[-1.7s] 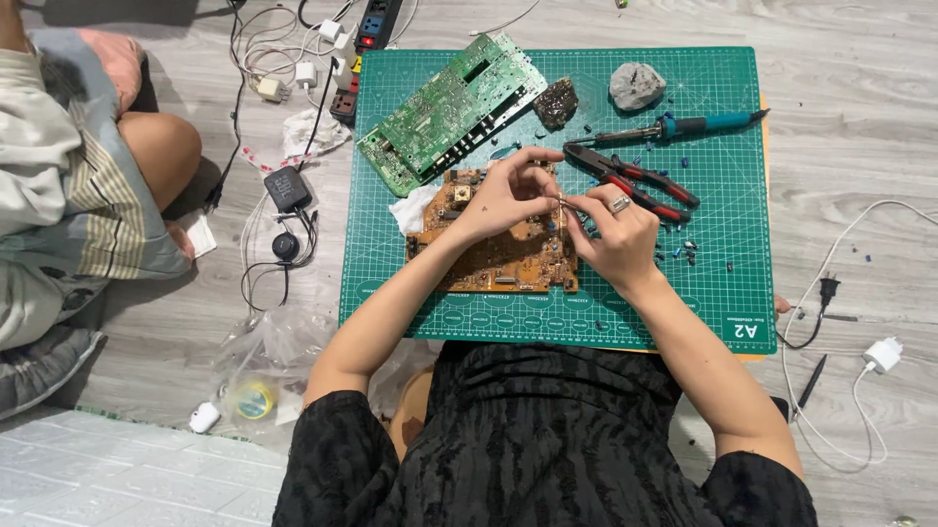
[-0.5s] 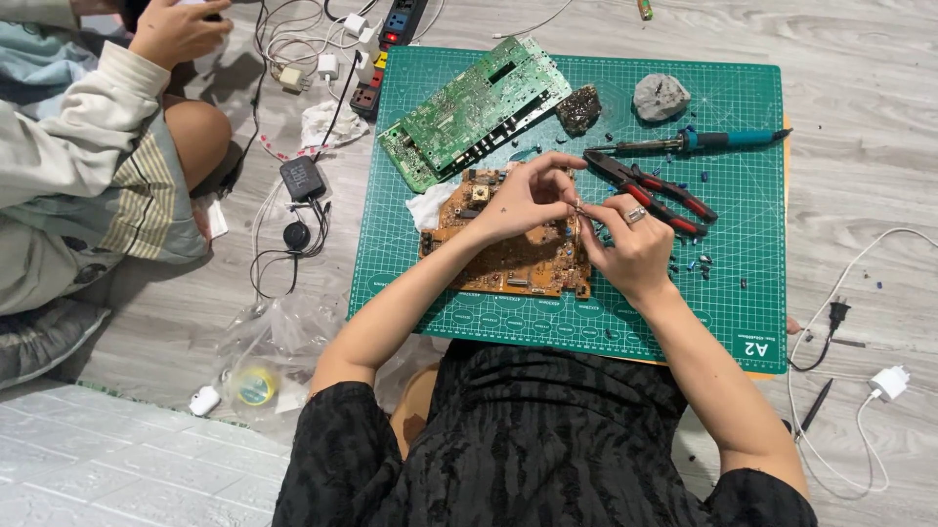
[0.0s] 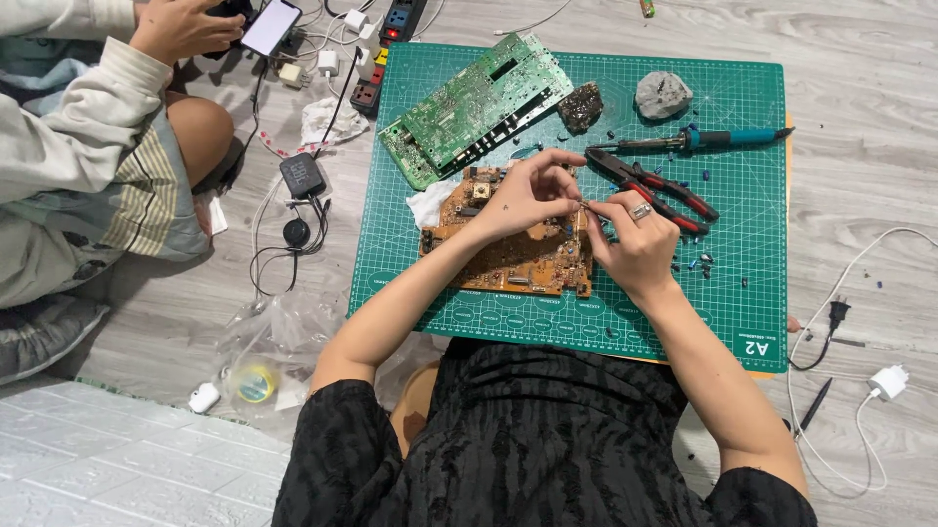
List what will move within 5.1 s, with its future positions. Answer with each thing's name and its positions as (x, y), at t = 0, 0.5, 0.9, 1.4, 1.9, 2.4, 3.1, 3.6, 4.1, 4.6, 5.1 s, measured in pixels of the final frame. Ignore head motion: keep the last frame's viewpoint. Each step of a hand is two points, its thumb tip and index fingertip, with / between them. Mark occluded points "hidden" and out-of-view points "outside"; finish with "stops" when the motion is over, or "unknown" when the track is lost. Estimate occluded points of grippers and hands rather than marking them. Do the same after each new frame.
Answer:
left hand: (575, 206)/(585, 160) (575, 206)/(584, 191) (574, 205)/(583, 198) (574, 191)/(581, 181) (532, 143)/(549, 138) (541, 164)/(553, 145) (541, 168)/(556, 152) (545, 168)/(558, 159) (547, 185)/(560, 164) (547, 184)/(559, 167) (551, 183)/(560, 173)
right hand: (591, 205)/(595, 206) (591, 206)/(593, 206) (594, 205)/(596, 205) (599, 202)/(601, 203) (607, 200)/(605, 200) (598, 212)/(587, 204) (598, 214)/(586, 208) (612, 212)/(599, 204) (627, 208)/(619, 198) (598, 225)/(592, 206) (625, 199)/(621, 196)

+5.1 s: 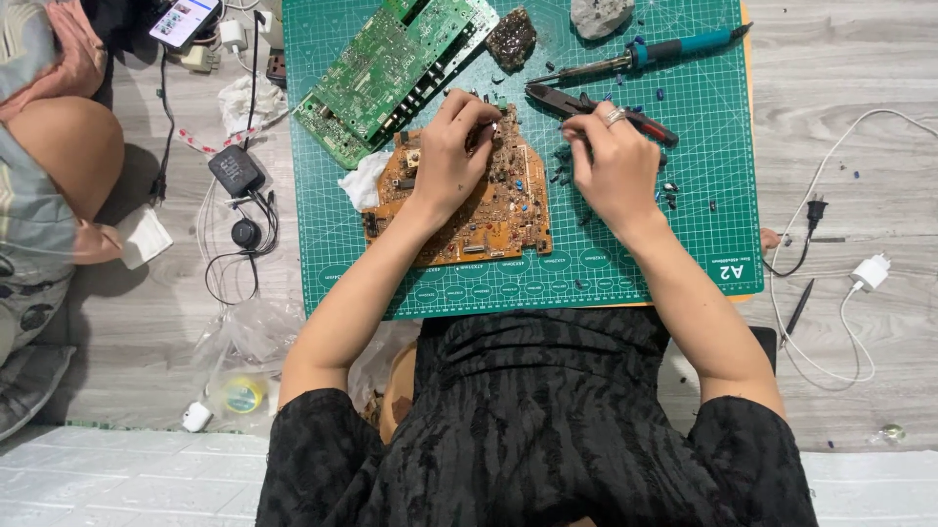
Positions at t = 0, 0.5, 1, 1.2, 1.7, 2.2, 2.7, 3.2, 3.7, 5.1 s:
small thin metal pin: hidden hidden hidden (535, 142) (536, 148) (529, 154) (530, 156) (525, 158) (524, 159) (503, 156)
left hand: (491, 130)/(497, 118) (487, 125)/(495, 116) (480, 120)/(489, 106) (481, 119)/(489, 107) (470, 111)/(493, 109) (495, 126)/(513, 123) (432, 105)/(440, 64) (456, 114)/(462, 106) (463, 125)/(463, 118) (447, 125)/(467, 108)
right hand: (576, 132)/(571, 129) (568, 140)/(568, 141) (554, 145)/(557, 134) (555, 150)/(543, 136) (548, 151)/(541, 147) (542, 159)/(538, 157) (555, 163)/(536, 157) (550, 166)/(528, 162) (554, 159)/(531, 165) (530, 171)/(520, 170)

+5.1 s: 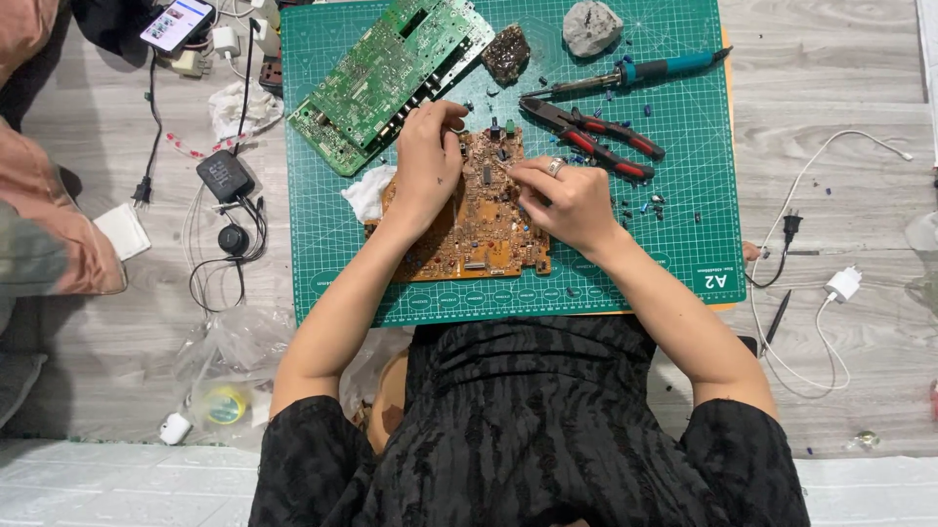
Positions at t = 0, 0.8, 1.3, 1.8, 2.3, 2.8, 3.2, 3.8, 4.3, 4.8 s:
left hand: (444, 132)/(465, 115) (454, 142)/(473, 123) (472, 148)/(481, 127) (479, 152)/(491, 138) (477, 152)/(491, 139) (476, 157)/(490, 142) (505, 179)/(502, 136) (517, 259)/(521, 117) (517, 251)/(518, 110) (512, 249)/(516, 109)
right hand: (525, 179)/(516, 178) (514, 181)/(500, 190) (542, 186)/(531, 180) (512, 196)/(504, 203) (521, 189)/(511, 197) (506, 205)/(499, 209) (501, 210)/(496, 212) (507, 209)/(494, 204) stops

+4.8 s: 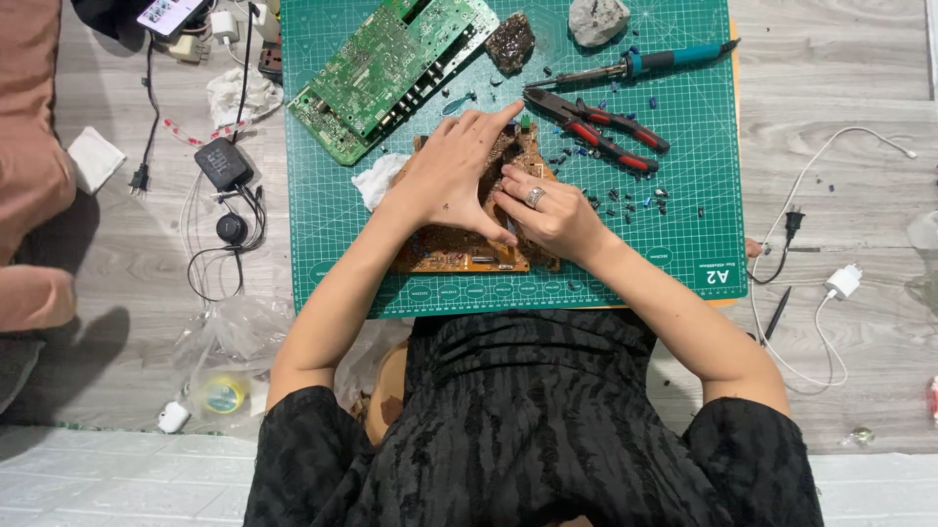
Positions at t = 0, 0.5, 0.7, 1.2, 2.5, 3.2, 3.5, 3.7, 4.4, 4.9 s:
left hand: (512, 241)/(519, 98) (514, 240)/(520, 98) (513, 241)/(521, 98) (516, 240)/(524, 100) (491, 199)/(505, 87) (505, 201)/(500, 122) stops
right hand: (511, 199)/(496, 196) (512, 197)/(497, 194) (512, 195)/(499, 193) (510, 192)/(499, 190) (529, 155)/(530, 130) (548, 160)/(550, 152) (529, 180)/(522, 179) (524, 188)/(516, 182) (518, 193)/(513, 187) (521, 198)/(511, 189)

